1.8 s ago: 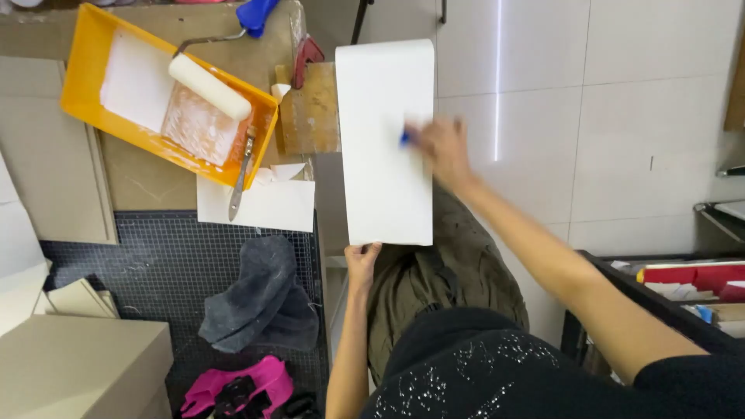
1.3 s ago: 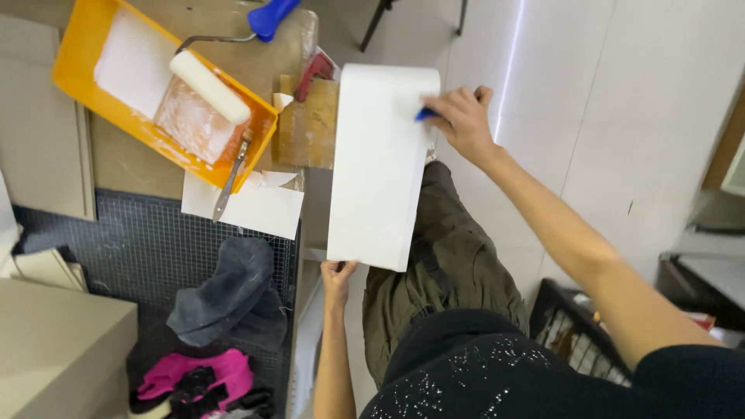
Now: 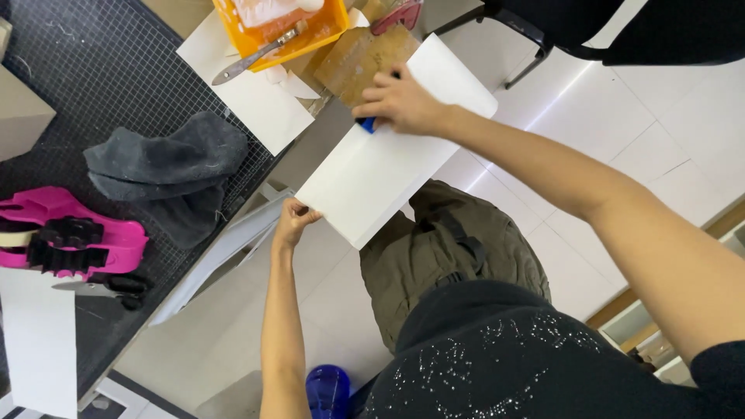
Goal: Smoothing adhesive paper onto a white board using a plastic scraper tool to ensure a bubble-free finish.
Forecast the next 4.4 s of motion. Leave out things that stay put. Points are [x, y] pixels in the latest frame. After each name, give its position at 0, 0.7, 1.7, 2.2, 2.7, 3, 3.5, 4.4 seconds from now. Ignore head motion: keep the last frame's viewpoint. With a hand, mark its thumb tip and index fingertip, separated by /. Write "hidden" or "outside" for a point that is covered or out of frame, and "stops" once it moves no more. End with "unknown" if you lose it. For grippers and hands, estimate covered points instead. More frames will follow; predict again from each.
white paper-covered box: [393, 147] [426, 124] [473, 81] [475, 92] [465, 100] [460, 84] [464, 81] [478, 83]
blue plastic scraper: [368, 121] [377, 119] [394, 159] [381, 147] [372, 143] [404, 93] [366, 135] [389, 133]
left hand: [325, 213]/[327, 203] [352, 185]/[355, 174] [393, 147]/[398, 133] [393, 146]/[395, 138] [384, 143]/[382, 153] [393, 155]/[385, 123] [395, 148]/[394, 140] [403, 157]/[399, 134]
right hand: [373, 114]/[357, 116] [383, 113]/[364, 112] [417, 141]/[385, 146] [396, 129]/[371, 134] [392, 140]/[365, 124] [411, 94]/[398, 82] [371, 118]/[356, 131] [384, 156]/[387, 125]

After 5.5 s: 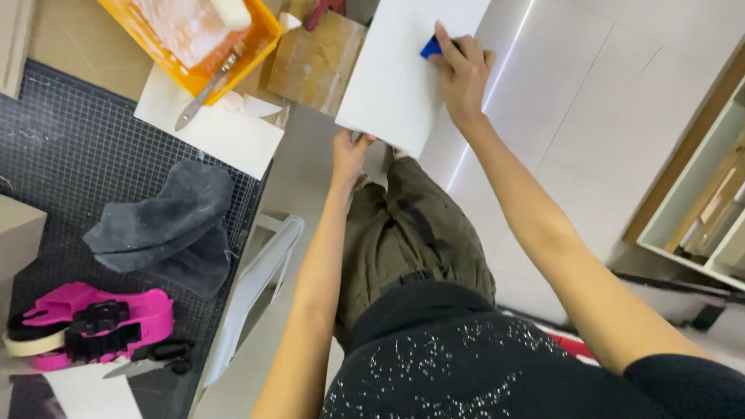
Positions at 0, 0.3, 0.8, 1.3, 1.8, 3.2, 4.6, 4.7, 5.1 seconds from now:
white paper-covered box: [410, 56] [410, 51] [401, 44] [375, 113] [371, 120] [370, 118] [421, 23] [423, 27] [424, 31]
blue plastic scraper: [434, 48] [446, 58] [472, 7] [385, 48] [343, 152] [451, 112] outside outside outside
left hand: [375, 131]/[369, 119] [374, 130]/[369, 122] [372, 131]/[367, 126] [335, 204]/[324, 189] [335, 211]/[326, 196] [368, 151]/[352, 137] [373, 129]/[348, 114] [372, 128]/[349, 111] [372, 122]/[352, 101]
right hand: [439, 50]/[439, 24] [450, 69]/[456, 39] [468, 4]/outside [402, 68]/[398, 53] [351, 155]/[336, 147] [434, 96]/[432, 113] outside outside outside

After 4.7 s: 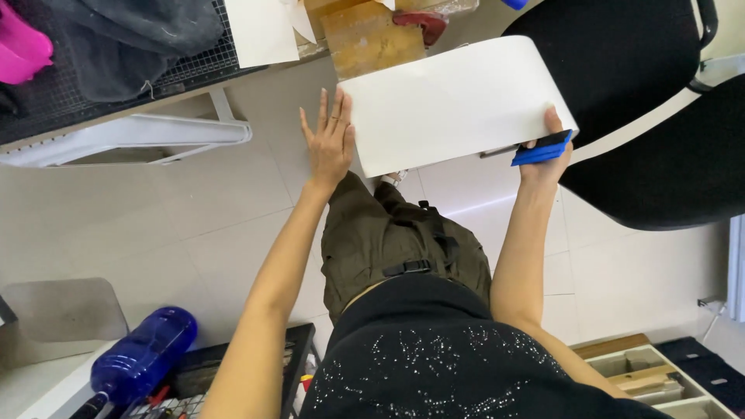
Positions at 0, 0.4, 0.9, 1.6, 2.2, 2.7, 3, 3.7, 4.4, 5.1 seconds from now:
white paper-covered box: [454, 107] [452, 110] [449, 111] [433, 111] [435, 113] [424, 113] [366, 136] [363, 139] [402, 131] [426, 124]
blue plastic scraper: [542, 149] [538, 151] [535, 153] [510, 170] [518, 175] [506, 176] [455, 193] [501, 199] [409, 130] [399, 113]
left hand: [352, 125]/[350, 95] [357, 121]/[360, 91] [375, 122]/[365, 83] [377, 120]/[359, 82] [399, 119]/[367, 85] [447, 115]/[418, 78] [396, 140]/[369, 104] [446, 131]/[441, 129] [342, 144]/[337, 139] [342, 82]/[336, 75]
right hand: [548, 111]/[544, 112] [541, 113]/[541, 115] [537, 115]/[534, 113] [513, 128]/[494, 123] [520, 133]/[494, 122] [505, 131]/[481, 123] [441, 158]/[444, 178] [523, 175]/[486, 174] [411, 109]/[425, 84] [387, 107]/[409, 70]

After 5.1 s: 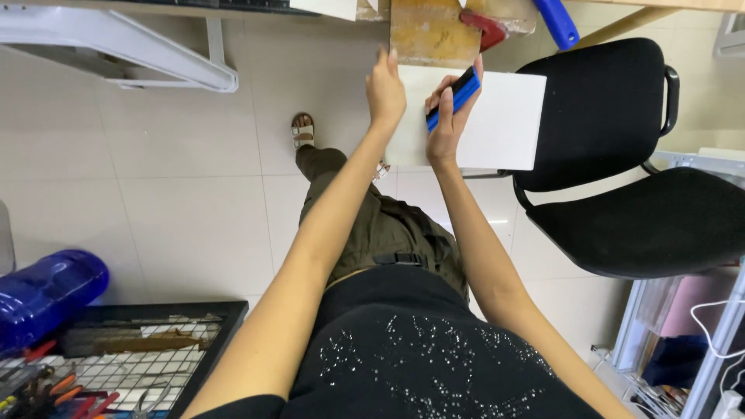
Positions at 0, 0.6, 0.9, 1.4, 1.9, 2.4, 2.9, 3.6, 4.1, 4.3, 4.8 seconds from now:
blue plastic scraper: [454, 98] [454, 97] [447, 92] [398, 111] [402, 134] [463, 87] [450, 91] [379, 136] [500, 147] [402, 146] [413, 125]
left hand: [391, 52]/[383, 44] [396, 148]/[387, 161] [399, 188]/[378, 168] [412, 155]/[380, 111] [414, 158]/[381, 113] [414, 159]/[381, 114] [405, 159]/[376, 109] [395, 170]/[391, 134] [406, 175]/[380, 105] [400, 157]/[382, 106] [397, 155]/[380, 106]
right hand: [447, 87]/[477, 59] [460, 87]/[468, 58] [456, 81]/[452, 55] [414, 109]/[399, 101] [422, 127]/[399, 120] [462, 88]/[455, 70] [466, 101]/[487, 86] [441, 149]/[440, 145] [491, 154]/[513, 143] [391, 148]/[402, 138] [412, 128]/[416, 113]

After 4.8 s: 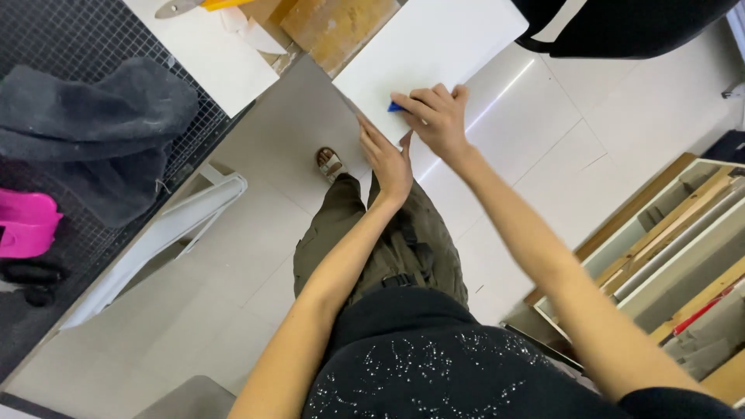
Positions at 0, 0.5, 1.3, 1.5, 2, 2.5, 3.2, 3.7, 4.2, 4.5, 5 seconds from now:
white paper-covered box: [428, 56] [430, 53] [432, 49] [431, 51] [427, 55] [433, 50] [438, 46] [432, 38] [399, 74] [399, 72] [398, 81]
blue plastic scraper: [398, 106] [385, 119] [385, 119] [344, 96] [390, 55] [357, 85] [407, 133] [439, 96] [427, 51] [373, 62] [413, 6]
left hand: [406, 135]/[360, 116] [406, 132]/[366, 118] [411, 134]/[371, 119] [414, 131]/[368, 119] [404, 140]/[361, 120] [383, 140]/[366, 124] [400, 129]/[370, 114] [377, 104]/[320, 78] [336, 132]/[314, 126] [352, 112]/[339, 106] [354, 116]/[332, 105]
right hand: [399, 107]/[392, 96] [383, 111]/[362, 115] [383, 127]/[384, 125] [346, 95]/[336, 93] [383, 62]/[388, 36] [372, 89]/[358, 71] [405, 134]/[410, 120] [433, 96]/[453, 86] [436, 60]/[433, 37] [377, 68]/[376, 48] [418, 20]/outside

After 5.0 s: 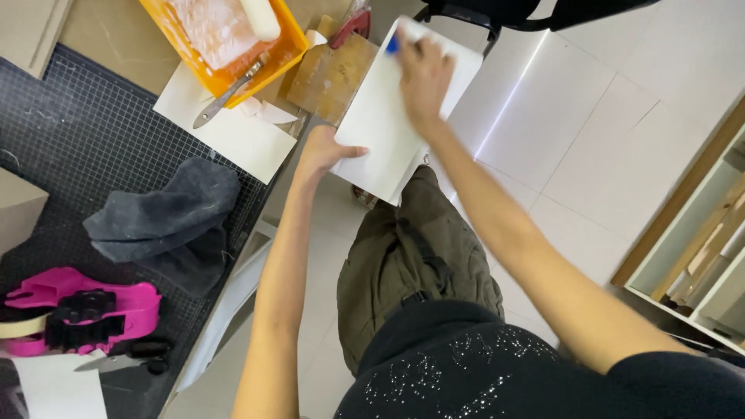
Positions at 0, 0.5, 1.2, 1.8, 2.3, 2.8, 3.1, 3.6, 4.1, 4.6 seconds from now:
white paper-covered box: [400, 111] [402, 105] [398, 120] [389, 130] [389, 128] [391, 128] [391, 123] [396, 123] [404, 114] [396, 117]
blue plastic scraper: [396, 44] [388, 172] [429, 128] [404, 42] [371, 139] [442, 86] [414, 80] [369, 98] [382, 78] [393, 43]
left hand: [369, 153]/[349, 149] [369, 152]/[348, 143] [357, 167]/[345, 152] [353, 175]/[344, 166] [359, 179]/[342, 166] [355, 172]/[345, 163] [355, 171]/[345, 159] [354, 177]/[342, 168] [372, 152]/[351, 156] [369, 155]/[335, 157]
right hand: [404, 54]/[396, 33] [387, 179]/[379, 165] [429, 134]/[426, 122] [402, 45]/[407, 14] [369, 146]/[357, 127] [449, 91]/[447, 70] [419, 63]/[402, 69] [370, 93]/[352, 98] [384, 69]/[363, 77] [390, 48]/[384, 15]

